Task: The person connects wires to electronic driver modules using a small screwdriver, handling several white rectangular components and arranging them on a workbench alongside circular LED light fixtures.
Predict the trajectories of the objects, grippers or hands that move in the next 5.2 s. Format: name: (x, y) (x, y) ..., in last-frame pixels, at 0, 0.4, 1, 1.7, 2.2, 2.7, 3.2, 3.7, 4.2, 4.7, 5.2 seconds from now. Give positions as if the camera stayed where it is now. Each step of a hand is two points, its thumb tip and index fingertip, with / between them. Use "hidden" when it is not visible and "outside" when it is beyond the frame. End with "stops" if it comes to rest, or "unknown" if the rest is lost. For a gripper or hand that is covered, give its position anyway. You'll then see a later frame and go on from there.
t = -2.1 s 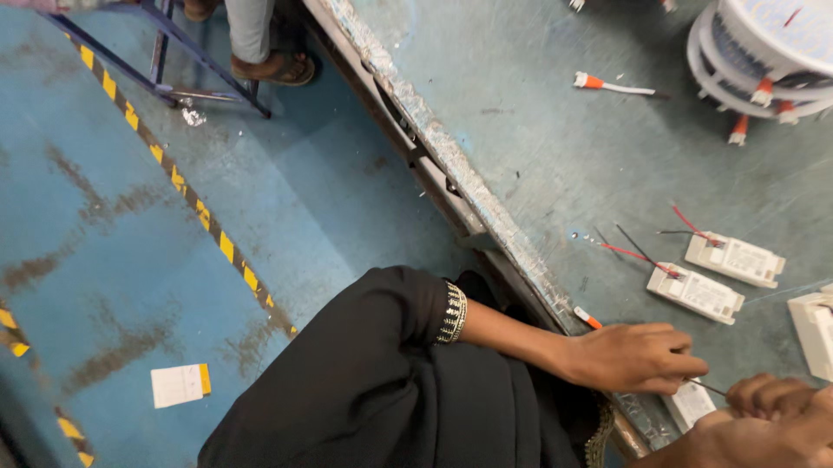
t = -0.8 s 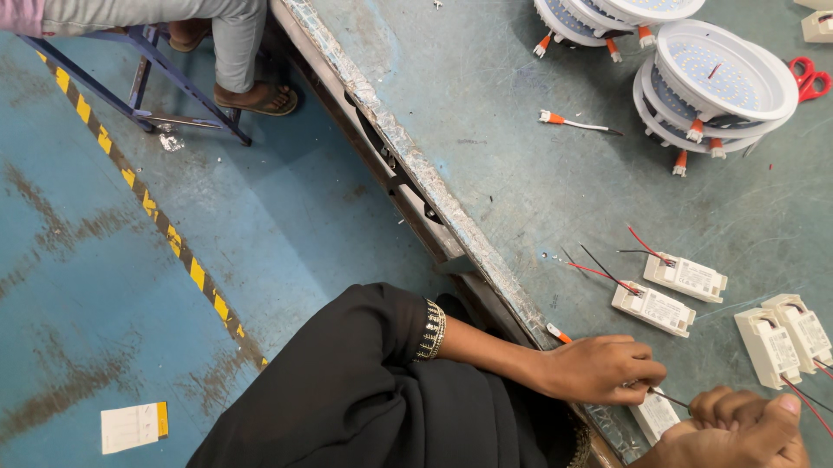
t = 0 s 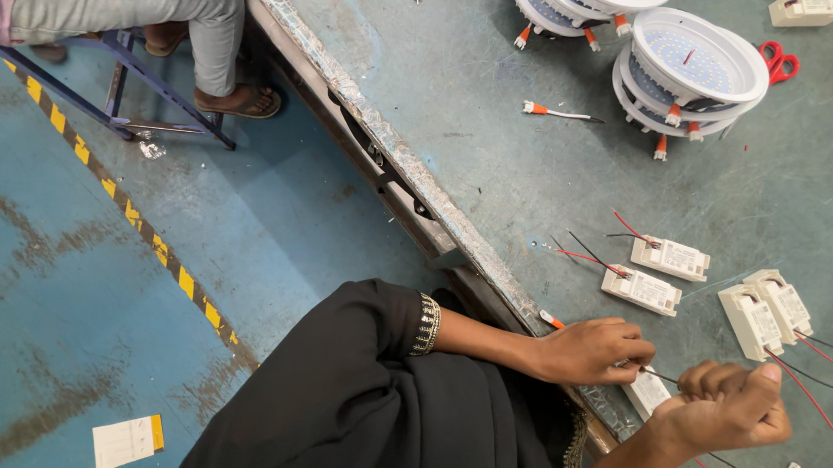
green-handled screwdriver: (677, 382) (675, 382) (753, 388) (779, 413) (779, 418) (785, 427) (790, 433) (792, 435) hidden hidden hidden
white LED driver module: (647, 393) (646, 393) (660, 386) (657, 387) (658, 388) (654, 386) (651, 386) (652, 389) (661, 395) outside outside
white LED driver module: (781, 304) (781, 304) (781, 304) (781, 304) (781, 304) (781, 304) (781, 304) (781, 304) (781, 304) (781, 304) (758, 311)
white cable with orange connector: (554, 321) (554, 321) (598, 325) (608, 336) (612, 339) (635, 350) (630, 323) (629, 331) (636, 334) outside hidden
left hand: (635, 374)/(637, 365) (633, 374)/(635, 364) (675, 368)/(681, 360) (685, 376)/(692, 369) (687, 381)/(695, 375) (687, 378)/(685, 368) (688, 376)/(684, 368) (688, 375)/(683, 372) (698, 383)/(706, 380) (674, 342)/(691, 326) (676, 346)/(692, 338)
right hand: (776, 371)/(731, 412) (773, 375)/(740, 404) (806, 376)/(757, 398) (832, 393)/(773, 415) (832, 400)/(775, 419) outside/(783, 429) outside/(784, 432) outside/(798, 439) (706, 427)/(737, 422) outside outside

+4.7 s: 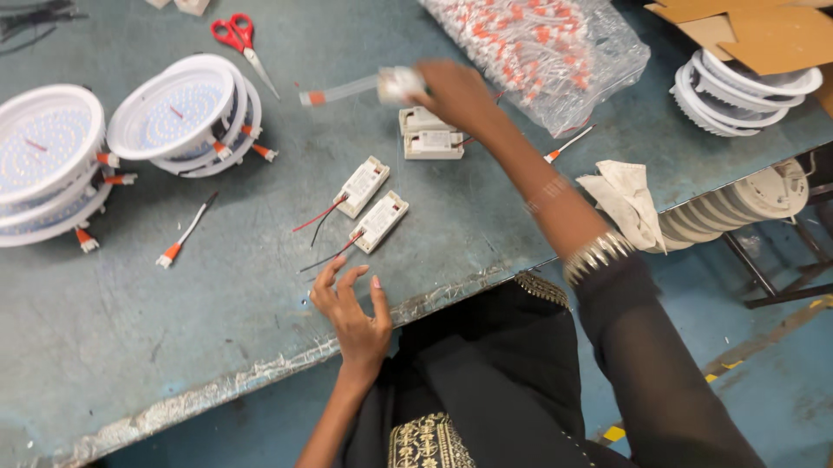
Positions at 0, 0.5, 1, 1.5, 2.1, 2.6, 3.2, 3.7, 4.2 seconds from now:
green-handled screwdriver: hidden hidden hidden hidden (562, 273) (505, 284) (498, 248) stops
white LED driver module: (402, 86) outside outside outside hidden hidden hidden hidden hidden
white LED driver module: (433, 144) (432, 166) (485, 241) (485, 241) (485, 241) (485, 241) (469, 248) (462, 257) (469, 260)
white LED driver module: (427, 120) (424, 143) (457, 217) stops
white cable with orange connector: (568, 144) (568, 144) (571, 142) (563, 186) (455, 296) (456, 265) (406, 258) (419, 272) (426, 269)
left hand: (376, 282)/(363, 268) (384, 275)/(379, 263) (394, 280)/(390, 268) (433, 275)/(432, 261) (500, 266)/(504, 257) (476, 254)/(484, 253) (431, 247)/(431, 248) (438, 262)/(434, 259) (442, 261)/(436, 259)
right hand: (404, 98)/(416, 76) (424, 124)/(437, 127) (554, 144)/(576, 156) (590, 216)/(585, 222) (528, 263)/(518, 254) (498, 247)/(489, 250) (478, 240)/(484, 224) (466, 248)/(479, 241) (547, 209)/(521, 247)

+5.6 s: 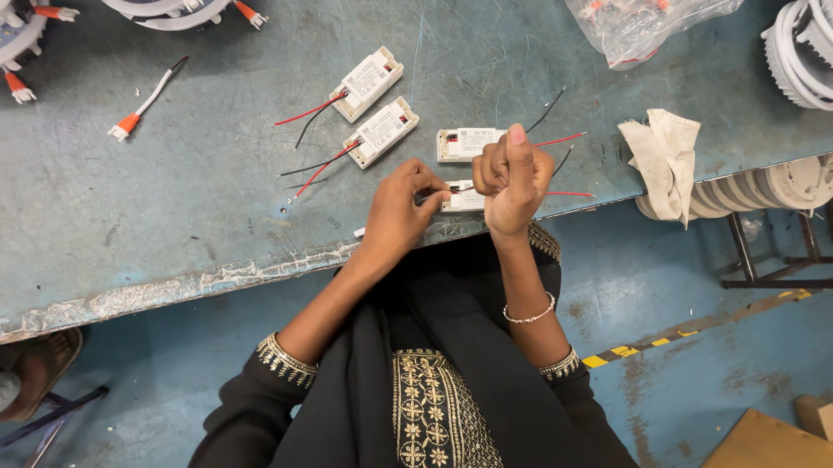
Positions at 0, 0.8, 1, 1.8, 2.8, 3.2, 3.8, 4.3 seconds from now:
white cable with orange connector: (404, 209) (403, 210) (404, 211) (401, 211) (390, 224) (396, 219) (390, 234) (393, 236)
right hand: (524, 132)/(511, 179) (526, 138)/(515, 185) (525, 140)/(515, 185) (510, 137)/(502, 182) (501, 149)/(499, 194) (501, 141)/(498, 184) (507, 135)/(507, 182) (505, 139)/(506, 183)

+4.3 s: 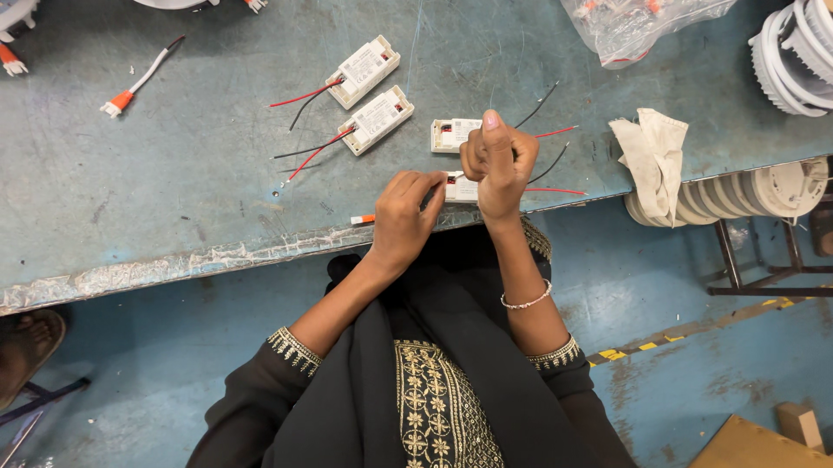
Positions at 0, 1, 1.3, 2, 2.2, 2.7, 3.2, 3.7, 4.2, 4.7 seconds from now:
white cable with orange connector: (384, 216) (388, 219) (390, 219) (410, 203) (402, 197) (395, 187) (383, 194) (371, 193) (374, 188) (368, 202)
left hand: (442, 186)/(440, 175) (450, 189)/(448, 177) (450, 188)/(446, 178) (446, 188)/(440, 180) (446, 184)/(439, 181) (450, 173)/(443, 174) (445, 176)/(440, 177) (436, 178)/(431, 172) (439, 169)/(430, 169) (436, 177)/(431, 172)
right hand: (496, 118)/(496, 164) (505, 114)/(505, 164) (506, 114)/(504, 163) (506, 120)/(504, 166) (508, 118)/(506, 164) (508, 106)/(509, 156) (506, 107)/(503, 155) (495, 127)/(490, 175) (482, 117)/(482, 165) (520, 107)/(513, 158)

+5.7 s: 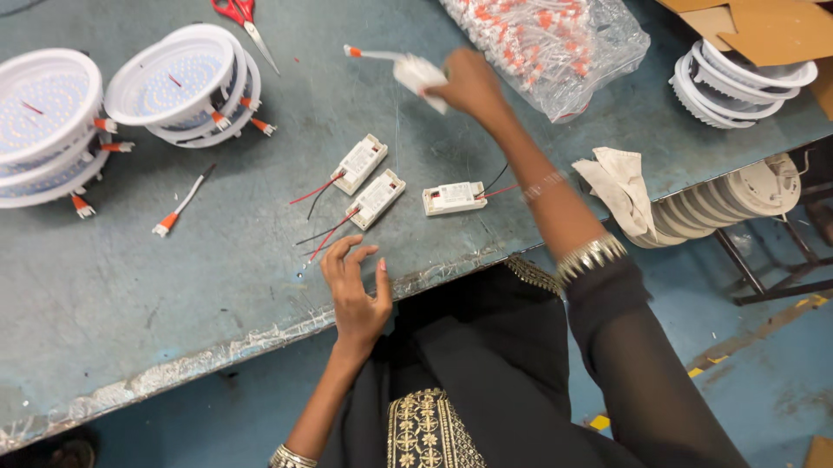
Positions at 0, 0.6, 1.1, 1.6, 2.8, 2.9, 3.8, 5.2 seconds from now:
green-handled screwdriver: hidden hidden hidden hidden (599, 176) (565, 216) (560, 214) (480, 269)
white LED driver module: (420, 79) (417, 9) (417, 9) (417, 9) (417, 9) (417, 9) hidden hidden
white LED driver module: (454, 198) (454, 198) (466, 204) (470, 232) (467, 230) stops
white cable with orange connector: (372, 55) outside outside outside outside hidden hidden hidden
white cable with orange connector: hidden hidden hidden hidden (561, 217) (536, 262) (444, 256) (441, 253)
clear plastic bag of connector cables: (549, 42) (549, 42) (570, 16) (572, 21) (553, 78) stops
left hand: (383, 262)/(375, 247) (397, 253)/(394, 236) (464, 222)/(468, 190) (478, 252)/(484, 237) (496, 225)/(498, 202) (517, 222)/(523, 200) (469, 252)/(466, 246) (448, 246)/(452, 244)
right hand: (419, 86)/(442, 74) (582, 91)/(597, 92) (553, 82)/(571, 53) (561, 99)/(575, 77) (563, 181)/(547, 188) (531, 224)/(516, 232) (528, 215)/(518, 214) (466, 240)/(464, 246)

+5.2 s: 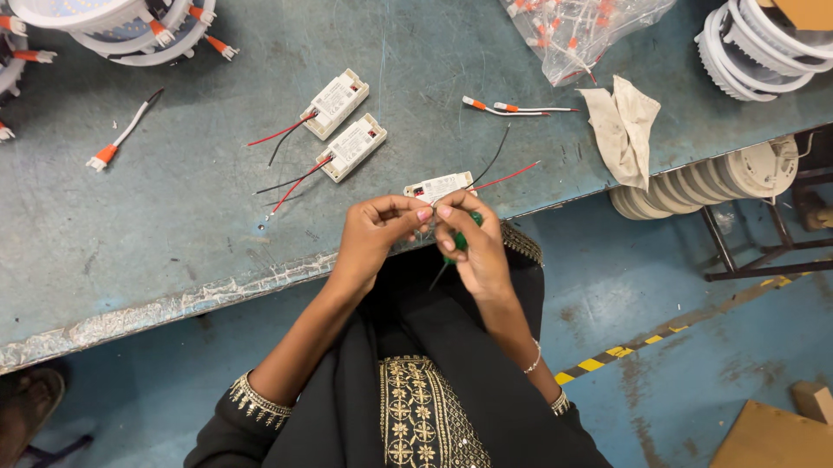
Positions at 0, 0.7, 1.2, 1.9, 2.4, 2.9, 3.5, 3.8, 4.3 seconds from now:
green-handled screwdriver: (457, 243) (453, 212) (450, 207) (449, 216) (473, 212) (428, 199) (447, 191) (443, 206) (450, 210)
white LED driver module: (440, 190) (427, 202) (411, 200) (407, 205) (420, 204) (412, 204) (409, 201) stops
white cable with orange connector: (414, 221) (376, 214) (352, 225) (373, 219) (367, 220) (370, 219) (362, 222) (361, 223) (369, 216)
left hand: (423, 213)/(428, 211) (394, 199)/(390, 196) (395, 207)/(389, 201) (400, 213)/(404, 210) (391, 204)/(388, 201) (390, 207)/(386, 202) (387, 207)/(385, 202) (391, 209)/(388, 202) (392, 201)/(395, 200)
right hand: (443, 209)/(441, 215) (421, 204)/(434, 177) (410, 198)/(413, 191) (414, 204)/(415, 205) (521, 164)/(499, 194) (461, 159)/(452, 203) (419, 162)/(430, 191) (399, 193)/(402, 195) (418, 191)/(418, 195)

